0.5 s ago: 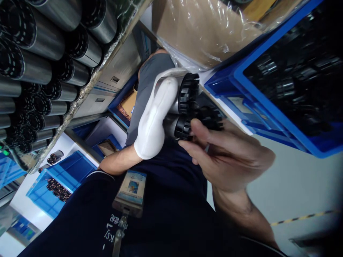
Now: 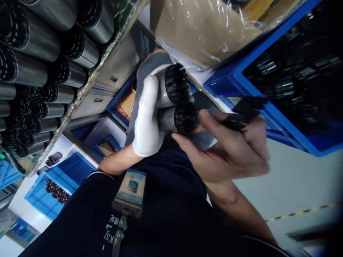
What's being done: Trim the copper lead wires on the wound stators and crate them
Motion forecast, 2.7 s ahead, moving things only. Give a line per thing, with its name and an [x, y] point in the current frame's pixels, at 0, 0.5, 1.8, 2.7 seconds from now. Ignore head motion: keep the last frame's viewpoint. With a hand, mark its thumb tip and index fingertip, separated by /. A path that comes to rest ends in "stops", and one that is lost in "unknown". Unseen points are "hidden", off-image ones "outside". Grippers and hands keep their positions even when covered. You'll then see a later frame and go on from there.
pair of steel stator cores: hidden [165, 110] [191, 131] [186, 129]
black plastic end cap: [244, 113] [203, 111] [208, 126] [193, 113]
right hand: [170, 130]/[198, 106] [175, 134]/[166, 115] [195, 138]/[226, 118] [324, 96]/outside

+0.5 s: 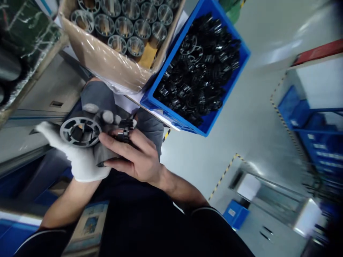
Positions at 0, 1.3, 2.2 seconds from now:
pair of steel stator cores: [88, 139] [122, 148] [122, 146]
black plastic end cap: [125, 131] [129, 142] [124, 131]
left hand: [79, 121]/[110, 115] [117, 127]/[134, 126] [114, 120]/[128, 125]
right hand: [106, 156]/[96, 141] [126, 153]/[131, 137] [185, 108]/[189, 91]

